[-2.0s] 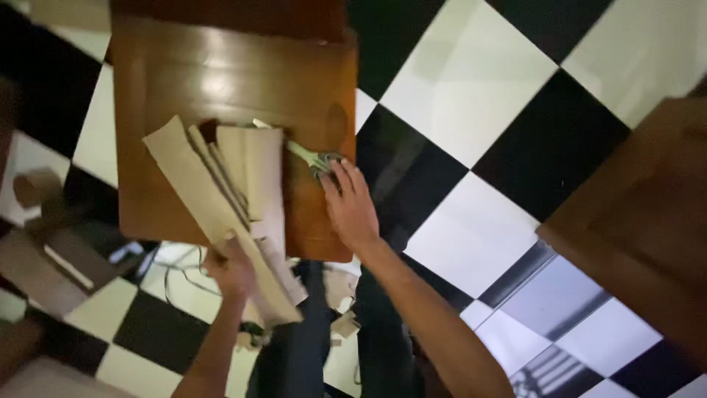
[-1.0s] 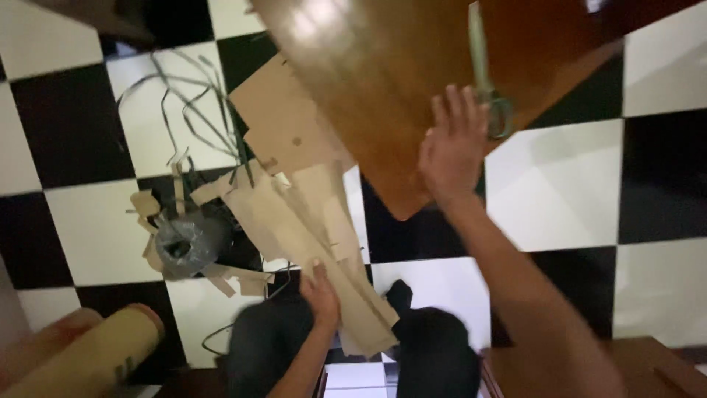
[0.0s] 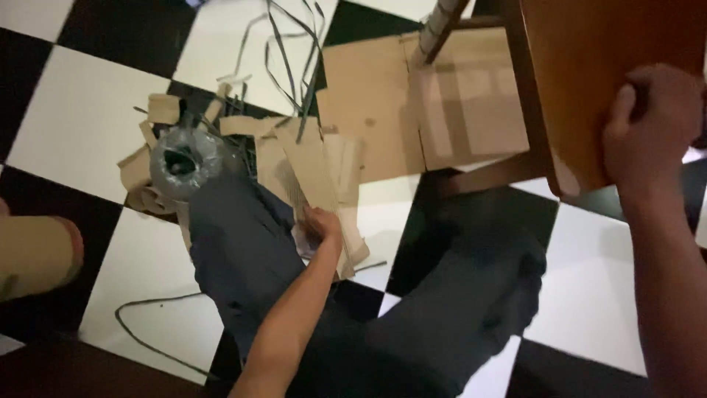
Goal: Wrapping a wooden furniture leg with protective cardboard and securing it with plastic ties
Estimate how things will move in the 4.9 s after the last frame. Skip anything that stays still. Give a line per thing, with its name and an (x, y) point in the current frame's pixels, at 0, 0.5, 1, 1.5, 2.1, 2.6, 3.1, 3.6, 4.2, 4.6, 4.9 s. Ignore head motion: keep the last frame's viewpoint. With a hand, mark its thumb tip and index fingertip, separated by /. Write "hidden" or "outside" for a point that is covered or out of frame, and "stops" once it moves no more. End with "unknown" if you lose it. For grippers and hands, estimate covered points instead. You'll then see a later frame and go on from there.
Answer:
bundle of corrugated cardboard pieces: (304, 182) (337, 170) stops
long cardboard strip: (315, 177) (366, 195) (413, 226) (430, 236) (459, 199) (470, 194) (508, 177) (521, 175) (522, 168) (526, 168) (512, 171)
left hand: (312, 212)/(318, 213) (362, 206)/(368, 202) (403, 210)/(433, 221) (416, 243)/(424, 237) (445, 196)/(459, 192) (455, 199)/(458, 194) (497, 186)/(496, 146) (511, 186)/(520, 147) (517, 176)/(514, 150) (522, 173)/(519, 156) (499, 191)/(501, 159)
right hand: (626, 100)/(628, 86) (637, 97)/(635, 92) (637, 102)/(633, 96) (660, 102)/(654, 100) (615, 182)/(652, 162) (506, 205)/(506, 193) (535, 187)/(536, 191) (522, 193)/(549, 178) (516, 165)/(523, 162) (518, 163)/(528, 155) (518, 167)/(528, 158)

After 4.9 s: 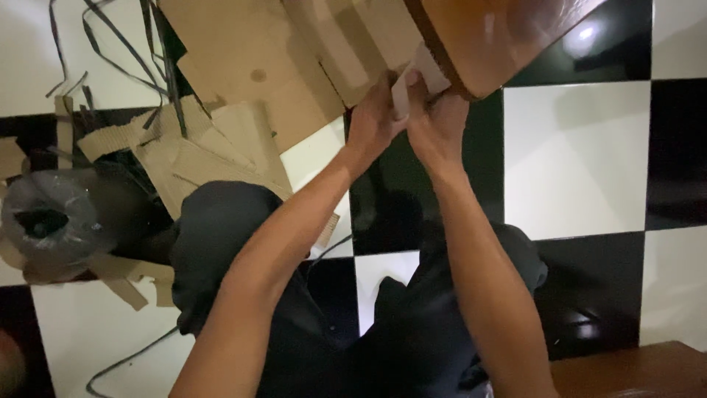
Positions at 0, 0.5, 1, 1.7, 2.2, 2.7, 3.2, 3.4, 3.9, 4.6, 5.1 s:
long cardboard strip: (416, 83) (406, 93) (398, 96) (399, 90) (405, 92) (389, 107) (391, 98) (380, 99) (396, 100) (431, 83) (429, 99)
black plastic tie: hidden hidden hidden hidden hidden hidden hidden (129, 172) (16, 160) (408, 55) (450, 97)
left hand: (415, 111)/(403, 70) (391, 131)/(381, 95) (374, 128)/(376, 96) (396, 120)/(369, 81) (407, 110)/(391, 77) (242, 112)/(232, 90) (171, 173)/(161, 169) (160, 178)/(151, 178) (9, 167)/outside (437, 94)/(429, 54) (455, 101)/(444, 48)
right hand: (415, 78)/(426, 60) (408, 88)/(421, 67) (408, 90)/(420, 79) (407, 92)/(419, 63) (429, 96)/(449, 72) (422, 99)/(420, 69) (422, 94)/(419, 73) (413, 96)/(410, 60) (420, 99)/(434, 87) (450, 90)/(443, 94) (483, 72)/(463, 61)

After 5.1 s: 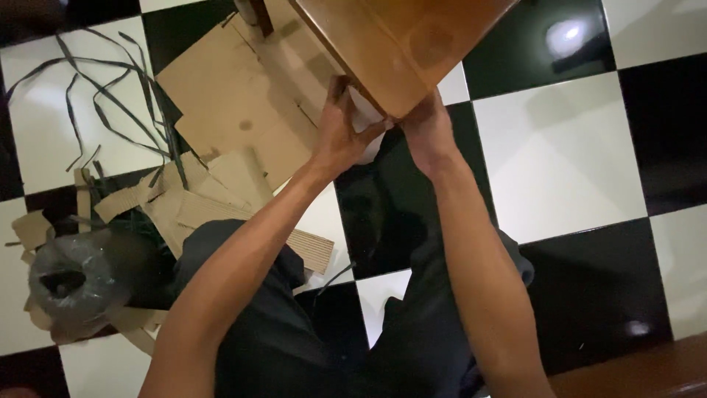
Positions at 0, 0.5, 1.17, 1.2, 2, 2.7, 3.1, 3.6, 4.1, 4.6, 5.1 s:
long cardboard strip: (370, 124) (368, 124) (366, 130) (366, 130) (362, 116) (357, 121) (364, 123) (362, 122) (366, 107) (363, 116) (356, 133)
black plastic tie: (389, 119) (387, 120) (443, 101) (447, 103) (386, 122) (374, 120) (387, 142) (376, 133) (359, 109) (346, 110) (354, 114)
left hand: (392, 122)/(371, 78) (389, 126)/(367, 80) (377, 125)/(358, 84) (376, 123)/(357, 86) (379, 111)/(351, 99) (375, 117)/(354, 93) (383, 119)/(349, 88) (379, 115)/(337, 86) (358, 121)/(357, 101) (359, 141)/(344, 152) (344, 109)/(347, 109)
right hand: (414, 92)/(395, 86) (417, 87)/(410, 78) (438, 84)/(425, 85) (436, 88)/(425, 89) (376, 112)/(384, 112) (374, 114)/(369, 116) (396, 137)/(390, 124) (388, 137)/(383, 126) (359, 116)/(360, 110) (356, 113)/(352, 106) (362, 119)/(357, 114)

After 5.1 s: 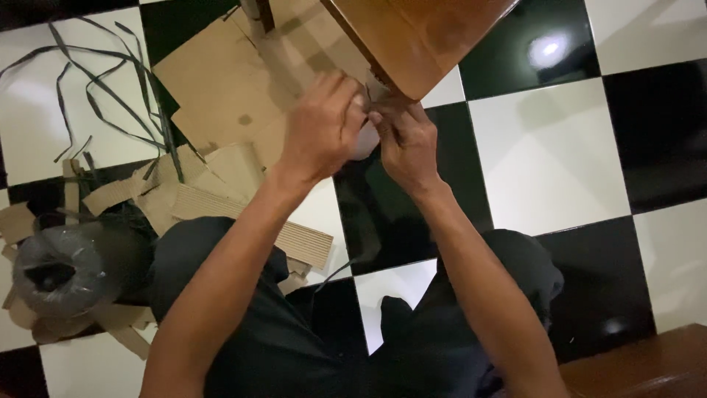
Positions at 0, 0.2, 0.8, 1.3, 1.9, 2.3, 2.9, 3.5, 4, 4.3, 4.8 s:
black plastic tie: (369, 108) (369, 110) (379, 107) (374, 108) (371, 102) (389, 105) (390, 106) (386, 104) (393, 106) (393, 106) (394, 118)
left hand: (362, 101)/(363, 102) (360, 117)/(370, 98) (371, 105)/(372, 123) (371, 98)/(371, 107) (354, 90)/(357, 95) (344, 80)/(352, 84) (349, 75)/(352, 86) (348, 75)/(350, 84) (380, 107)/(380, 108) (370, 109)/(380, 113) (381, 114)/(382, 114)
right hand: (374, 114)/(370, 109) (372, 118)/(367, 112) (379, 107)/(378, 115) (374, 110)/(378, 113) (382, 110)/(382, 112) (423, 111)/(414, 114) (429, 97)/(423, 109) (406, 107)/(401, 122) (406, 103)/(398, 112) (407, 102)/(399, 120) (387, 129)/(377, 144)

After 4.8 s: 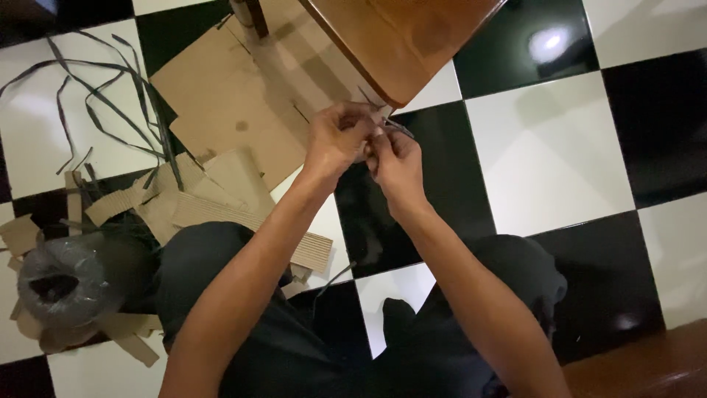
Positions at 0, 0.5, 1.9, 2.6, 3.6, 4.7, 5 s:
black plastic tie: (384, 119) (377, 112) (374, 110) (376, 105) (378, 109) (377, 116) (377, 116)
left hand: (371, 116)/(373, 116) (373, 113)/(372, 111) (367, 114)/(373, 114) (372, 116)/(369, 109) (359, 111)/(359, 103) (364, 127)/(366, 119) (283, 195)/(281, 173)
right hand: (378, 131)/(369, 146) (384, 126)/(385, 119) (372, 114)/(368, 107) (383, 108)/(379, 113) (403, 107)/(394, 118) (374, 139)/(371, 135) (374, 126)/(369, 135)

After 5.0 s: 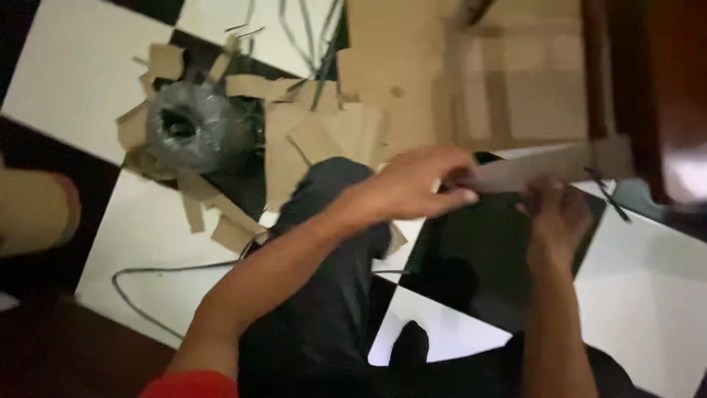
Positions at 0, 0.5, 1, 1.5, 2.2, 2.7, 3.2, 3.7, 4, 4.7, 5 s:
long cardboard strip: (541, 168) (541, 168) (541, 168) (541, 168) (541, 168) (550, 170) (530, 171) (539, 158) (558, 161) (541, 169) (540, 169)
black plastic tie: hidden hidden (249, 111) (271, 134) (527, 231) (589, 200) hidden hidden hidden (592, 240) (580, 235)
left hand: (462, 193)/(469, 172) (283, 140)/(272, 124) (268, 131)/(264, 121) (260, 165)/(260, 159) (520, 182)/(527, 150) (583, 183)/(569, 140) (567, 190)/(554, 149) (559, 184)/(549, 149) (563, 184)/(548, 160) (538, 149)/(588, 113) (561, 135)/(565, 135)
right hand: (558, 181)/(543, 185) (548, 181)/(532, 180) (545, 176)/(529, 177) (532, 183)/(520, 186) (554, 214)/(536, 219) (605, 196)/(596, 196) (594, 154)/(589, 156) (588, 164)/(591, 154) (542, 194)/(558, 185) (574, 189)/(577, 173) (565, 190)/(578, 158)

